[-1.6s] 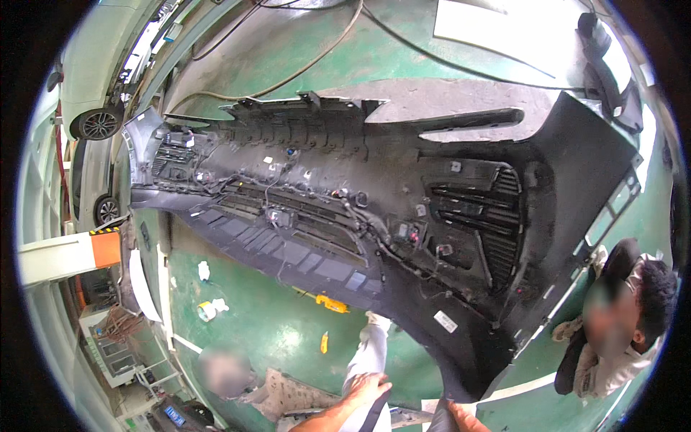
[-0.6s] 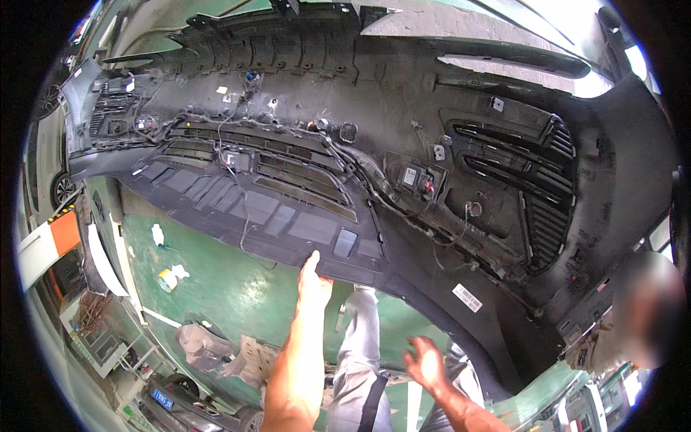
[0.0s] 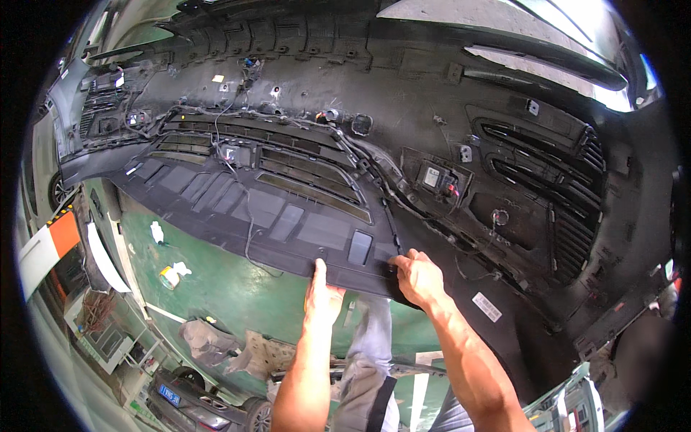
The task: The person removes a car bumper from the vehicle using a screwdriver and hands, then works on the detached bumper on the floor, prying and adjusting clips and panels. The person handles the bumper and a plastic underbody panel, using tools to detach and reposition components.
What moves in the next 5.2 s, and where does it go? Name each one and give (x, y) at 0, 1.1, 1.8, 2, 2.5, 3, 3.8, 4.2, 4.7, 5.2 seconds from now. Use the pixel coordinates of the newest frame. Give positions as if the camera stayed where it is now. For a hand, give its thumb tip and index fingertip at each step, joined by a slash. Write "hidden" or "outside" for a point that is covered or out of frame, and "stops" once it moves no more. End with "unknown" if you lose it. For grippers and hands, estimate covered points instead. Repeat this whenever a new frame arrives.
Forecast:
black car bumper with wiring: (340, 140) (325, 139) (321, 141) (321, 144) (355, 153) stops
left hand: (316, 261)/(327, 254) (302, 250)/(311, 244) (264, 241)/(273, 234) (269, 249)/(279, 241) (368, 294)/(362, 284) (281, 367)/(273, 351) (345, 374)/(342, 366) (336, 367)/(335, 359) (336, 371)/(334, 363) (294, 395)/(291, 384)
right hand: (400, 273)/(393, 267) (338, 268)/(346, 256) (406, 361)/(411, 350) (401, 379)/(407, 372) (388, 386)/(392, 383) (380, 383)/(384, 377) (370, 384)/(377, 380) (367, 382)/(372, 380) (367, 375)/(369, 371) (358, 357)/(361, 356)

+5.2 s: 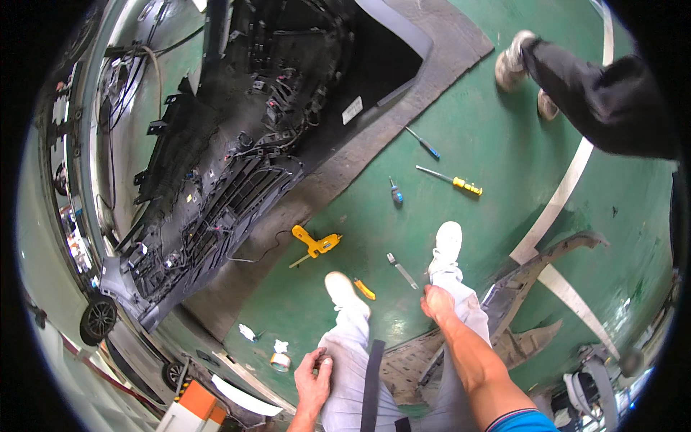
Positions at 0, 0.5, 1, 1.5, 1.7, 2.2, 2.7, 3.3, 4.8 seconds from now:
metal clip pry tool: (404, 272) (397, 260) (381, 283) (348, 327) (405, 317) (544, 359) hidden (665, 289) (608, 276)
dusty lower bumper panel with grille: (507, 297) (507, 297) (507, 297) (507, 297) (507, 297) (507, 297) (507, 297) (507, 297) (481, 344)
left hand: (329, 360)/(324, 350) (319, 356)/(315, 350) (312, 340)/(308, 334) (263, 332)/(263, 328) (253, 342)/(253, 338) (244, 243)/(254, 236) (531, 87)/(519, 84) (596, 13)/(589, 11) (638, 280)/(639, 275)
right hand: (424, 299)/(427, 296) (392, 263)/(399, 259) (353, 286)/(363, 281) (340, 327)/(343, 314) (396, 335)/(393, 320) (509, 356)/(505, 337) unknown

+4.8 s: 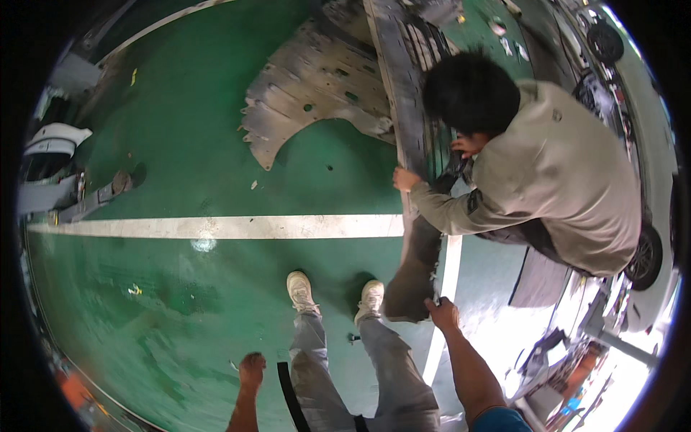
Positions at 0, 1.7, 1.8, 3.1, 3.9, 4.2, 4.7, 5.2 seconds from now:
metal clip pry tool: (436, 299) hidden hidden (456, 289) (372, 292) (383, 284) (396, 281) (389, 274)
dusty lower bumper panel with grille: (410, 108) (464, 135) (463, 136) (503, 279) (421, 130) (423, 143) (422, 181) (417, 197)
left hand: (261, 361)/(264, 363) (351, 357)/(353, 357) (350, 357)/(352, 357) (362, 331)/(358, 332) (345, 306)/(344, 307) (338, 303)/(336, 308) (354, 260)/(353, 262) (374, 268)/(371, 265)
right hand: (428, 302)/(440, 301) (557, 287)/(559, 292) (556, 287)/(557, 292) (463, 305)/(464, 300) (377, 300)/(379, 297) (382, 289)/(382, 287) (397, 283)/(394, 286) (390, 277)/(393, 282)

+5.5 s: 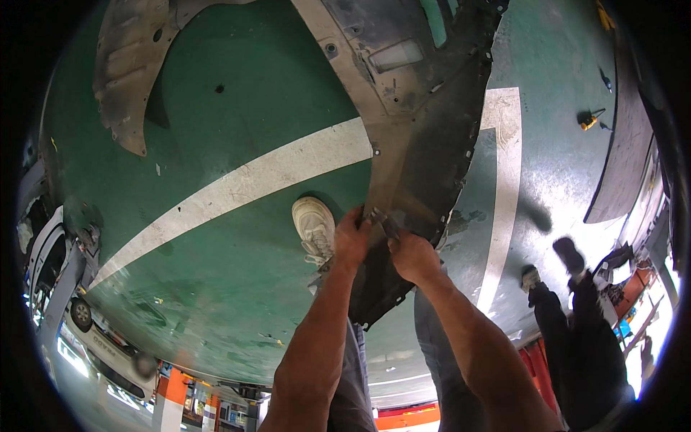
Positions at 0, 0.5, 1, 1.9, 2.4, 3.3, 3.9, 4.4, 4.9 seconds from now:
metal clip pry tool: (390, 231) (388, 223) (388, 223) (385, 224) (383, 222) (386, 227) (385, 224) (382, 219) (377, 222)
right hand: (391, 242)/(397, 241) (393, 232)/(401, 234) (391, 233)/(403, 231) (383, 238)/(391, 244) (383, 239)/(392, 245) (394, 232)/(404, 231) (388, 231)/(402, 231) (386, 231)/(398, 233) (378, 235)/(383, 240)

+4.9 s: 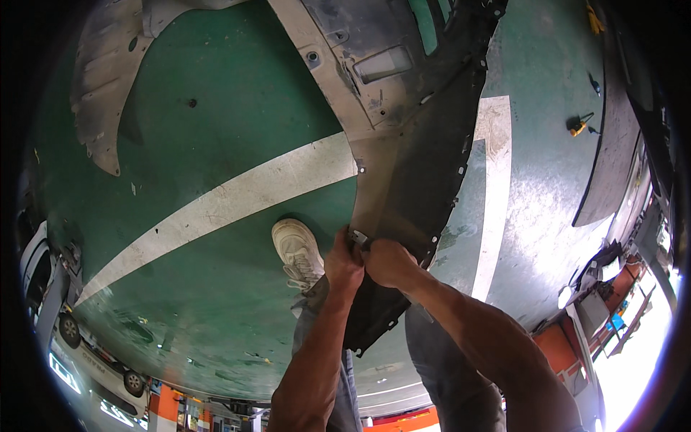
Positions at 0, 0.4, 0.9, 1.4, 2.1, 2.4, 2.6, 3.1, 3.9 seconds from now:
metal clip pry tool: (363, 243) (365, 247) (373, 286) (384, 253) (392, 249) (391, 251) (384, 247) (437, 302) (284, 293)
dusty lower bumper panel with grille: (391, 70) (392, 69) (392, 71) (385, 69) (373, 68) (372, 68) outside stops
left hand: (359, 241)/(347, 225) (359, 246)/(344, 227) (356, 248)/(346, 226) (360, 239)/(348, 236) (356, 234)/(347, 243) (352, 241)/(336, 233) (307, 262)/(295, 250) (231, 225)/(227, 212) (322, 229)/(353, 229)
right hand: (364, 257)/(370, 261) (355, 249)/(364, 268) (357, 252)/(358, 264) (381, 265)/(390, 265) (390, 262)/(398, 263) (386, 261)/(395, 263) (387, 262)/(393, 266) (425, 309)/(421, 306) (280, 313)/(288, 311)

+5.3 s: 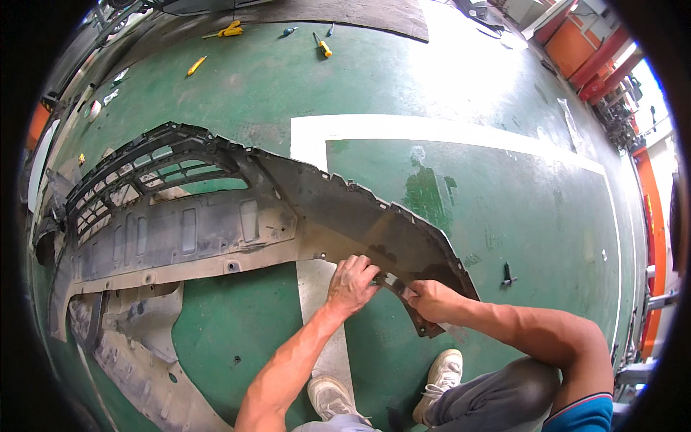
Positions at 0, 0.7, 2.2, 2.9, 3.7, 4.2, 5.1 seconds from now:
metal clip pry tool: (403, 288) (400, 287) (384, 285) (385, 289) (382, 291) (410, 217) (421, 236)
left hand: (377, 286)/(377, 271) (374, 288)/(376, 272) (372, 292)/(376, 267) (362, 274)/(377, 282) (376, 279)/(379, 282) (378, 278)/(379, 283) (374, 281)/(374, 286)
right hand: (406, 295)/(411, 303) (409, 296)/(416, 294) (402, 297)/(404, 289) (402, 299)/(402, 292) (396, 305)/(399, 295) (425, 238)/(430, 228) (425, 246)/(433, 239)

